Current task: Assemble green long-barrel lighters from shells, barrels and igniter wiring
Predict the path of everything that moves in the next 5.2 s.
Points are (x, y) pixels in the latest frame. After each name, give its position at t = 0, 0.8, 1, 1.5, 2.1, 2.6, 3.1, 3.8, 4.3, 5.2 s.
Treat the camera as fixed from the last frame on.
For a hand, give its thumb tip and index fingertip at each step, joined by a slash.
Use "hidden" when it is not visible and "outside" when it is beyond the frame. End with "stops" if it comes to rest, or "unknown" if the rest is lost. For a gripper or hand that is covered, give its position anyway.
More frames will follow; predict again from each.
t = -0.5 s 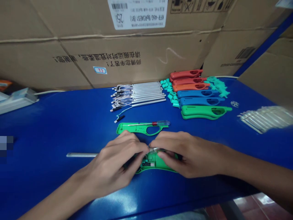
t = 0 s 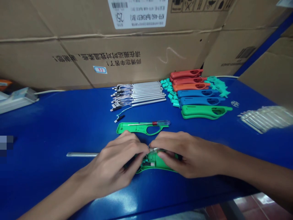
clear lighter fuel tank: (158, 150) (158, 150) (158, 150) (157, 148) (161, 154) (162, 157) (161, 158) (161, 157) (160, 157) (158, 155)
left hand: (143, 154)/(150, 157) (143, 153)/(150, 155) (143, 154)/(150, 155) (143, 153)/(148, 154) (141, 156)/(147, 159) (143, 159)/(150, 160) (148, 166)/(151, 164) (149, 165)/(152, 163) (149, 165)/(153, 162) (148, 157)/(154, 159)
right hand: (162, 155)/(156, 160) (161, 155)/(155, 159) (161, 155)/(154, 158) (160, 154)/(151, 154) (159, 158)/(156, 160) (161, 162)/(163, 164) (162, 162)/(164, 163) (162, 162)/(166, 163) (162, 161)/(166, 163) (161, 159)/(165, 161)

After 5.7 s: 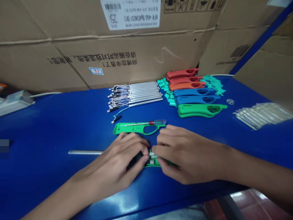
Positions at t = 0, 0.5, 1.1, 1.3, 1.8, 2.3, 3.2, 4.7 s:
green lighter body with metal barrel: (150, 162) (149, 162) (150, 161) (151, 161) (149, 155) stops
clear lighter fuel tank: (154, 155) (154, 155) (155, 154) (155, 155) (155, 150) stops
left hand: (146, 157)/(148, 159) (149, 166)/(152, 160) (149, 165)/(151, 166) (149, 166)/(151, 166) (148, 160)/(153, 161) (147, 159)/(151, 159) stops
right hand: (159, 160)/(161, 160) (159, 161)/(160, 162) (158, 161)/(164, 163) (160, 160)/(163, 163) (156, 154)/(163, 156) (156, 151)/(161, 156) stops

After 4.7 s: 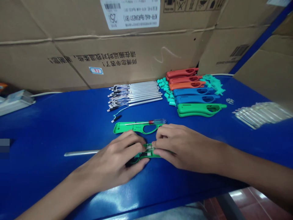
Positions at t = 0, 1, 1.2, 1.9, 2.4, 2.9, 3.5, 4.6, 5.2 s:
green lighter body with metal barrel: (147, 153) (147, 151) (147, 151) (148, 149) (147, 148) (147, 148) (147, 148) (161, 148) (146, 151)
green lighter shell cover: (138, 128) (138, 128) (138, 128) (138, 128) (137, 127) (137, 126) (138, 120) (133, 143) (151, 131)
clear lighter fuel tank: (153, 147) (161, 146) (158, 146) (163, 144) (163, 144) (163, 144) (163, 144) hidden hidden
small red-handled screwdriver: (149, 123) (149, 123) (149, 123) (148, 123) (149, 122) (153, 118) (148, 118) stops
left hand: (146, 158)/(149, 157) (140, 162)/(140, 149) (140, 162)/(140, 149) (142, 161)/(141, 143) (121, 131)/(123, 128) (122, 130)/(124, 132) (114, 124)/(117, 126) (142, 155)/(146, 155) (121, 130)/(122, 117)
right hand: (155, 151)/(159, 154) (166, 129)/(164, 132) (162, 143)/(163, 138) (163, 128)/(158, 127) (164, 124)/(159, 124) (168, 121)/(162, 120) (165, 117)/(161, 115) (145, 158)/(137, 138) (167, 141)/(163, 136)

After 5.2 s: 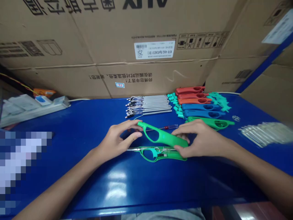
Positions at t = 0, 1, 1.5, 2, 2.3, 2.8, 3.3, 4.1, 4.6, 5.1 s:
green lighter body with metal barrel: (158, 153) (154, 138) (153, 135) (152, 136) (152, 136) (151, 136) (151, 134) (152, 134) (157, 139) (158, 143)
green lighter shell cover: (164, 136) (158, 135) (156, 132) (155, 132) (155, 133) (155, 132) (155, 131) (155, 132) (162, 139) (163, 145)
left hand: (140, 133)/(142, 123) (139, 135)/(140, 134) (135, 134)/(136, 132) (134, 133)/(135, 132) (133, 133)/(135, 132) (133, 134)/(135, 133) (136, 135)/(136, 134) (135, 133)/(135, 132) (136, 132)/(140, 130) (136, 131)/(140, 133)
right hand: (177, 146)/(173, 142) (167, 141)/(163, 134) (165, 136)/(160, 129) (165, 137)/(161, 128) (164, 137)/(160, 128) (164, 137)/(160, 129) (164, 135)/(160, 129) (165, 135)/(162, 131) (178, 146)/(160, 142) (177, 162)/(150, 145)

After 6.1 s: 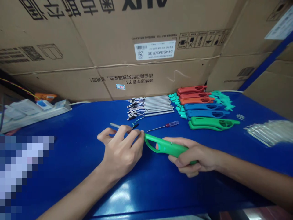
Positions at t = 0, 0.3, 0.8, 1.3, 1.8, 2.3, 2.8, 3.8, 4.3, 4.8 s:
green lighter body with metal barrel: (161, 145) (160, 145) (161, 145) (165, 148) (169, 152) (165, 151) (157, 150) (170, 147) (171, 147) (164, 146)
green lighter shell cover: (167, 149) (166, 148) (167, 147) (172, 147) (174, 151) (171, 151) (165, 149) (176, 149) (179, 148) (180, 148)
teal plastic barrel collar: hidden hidden hidden hidden hidden hidden (161, 145) (163, 150) (162, 148) (164, 155)
left hand: (140, 134)/(142, 134) (141, 132)/(140, 138) (150, 139)/(151, 136) (153, 146)/(151, 145) (158, 154)/(155, 154) (154, 155)/(155, 152) (158, 152)/(156, 145) (157, 153)/(167, 146) (158, 154)/(164, 143) (160, 164)/(164, 146)
right hand: (182, 168)/(156, 144) (178, 168)/(153, 142) (175, 156)/(155, 138) (178, 130)/(172, 131) (185, 116)/(186, 117) (179, 114)/(177, 113) (165, 149)/(161, 148) (168, 150)/(166, 152) (167, 147)/(166, 148) (166, 148)/(170, 151)

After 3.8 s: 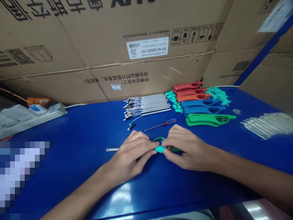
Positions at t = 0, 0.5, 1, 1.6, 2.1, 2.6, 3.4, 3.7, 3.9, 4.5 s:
green lighter body with metal barrel: (167, 145) (167, 146) (160, 145) (162, 145) (163, 145) (163, 145) (162, 141) (167, 131) (169, 127) (168, 128)
green lighter shell cover: (173, 147) (176, 146) (176, 146) (174, 148) (174, 148) (166, 143) (163, 138) (168, 130) (171, 125) (169, 127)
teal plastic barrel collar: (160, 149) (159, 147) (161, 154) (160, 151) (160, 151) (159, 155) (125, 118) (117, 112) (114, 110) (119, 114)
left hand: (154, 152)/(163, 145) (155, 153)/(160, 142) (157, 163)/(160, 145) (155, 155)/(159, 152) (156, 156)/(159, 151) (158, 158)/(163, 153) (124, 122)/(127, 120) (118, 112)/(116, 111) (120, 114)/(116, 109) (120, 115)/(121, 114)
right hand: (164, 148)/(163, 151) (164, 146)/(162, 147) (163, 147)/(167, 150) (165, 148)/(172, 157) (166, 148)/(172, 157) (164, 151)/(173, 160) (165, 145)/(164, 145) (169, 134)/(167, 136) (171, 130)/(169, 131) (170, 132)/(167, 133)

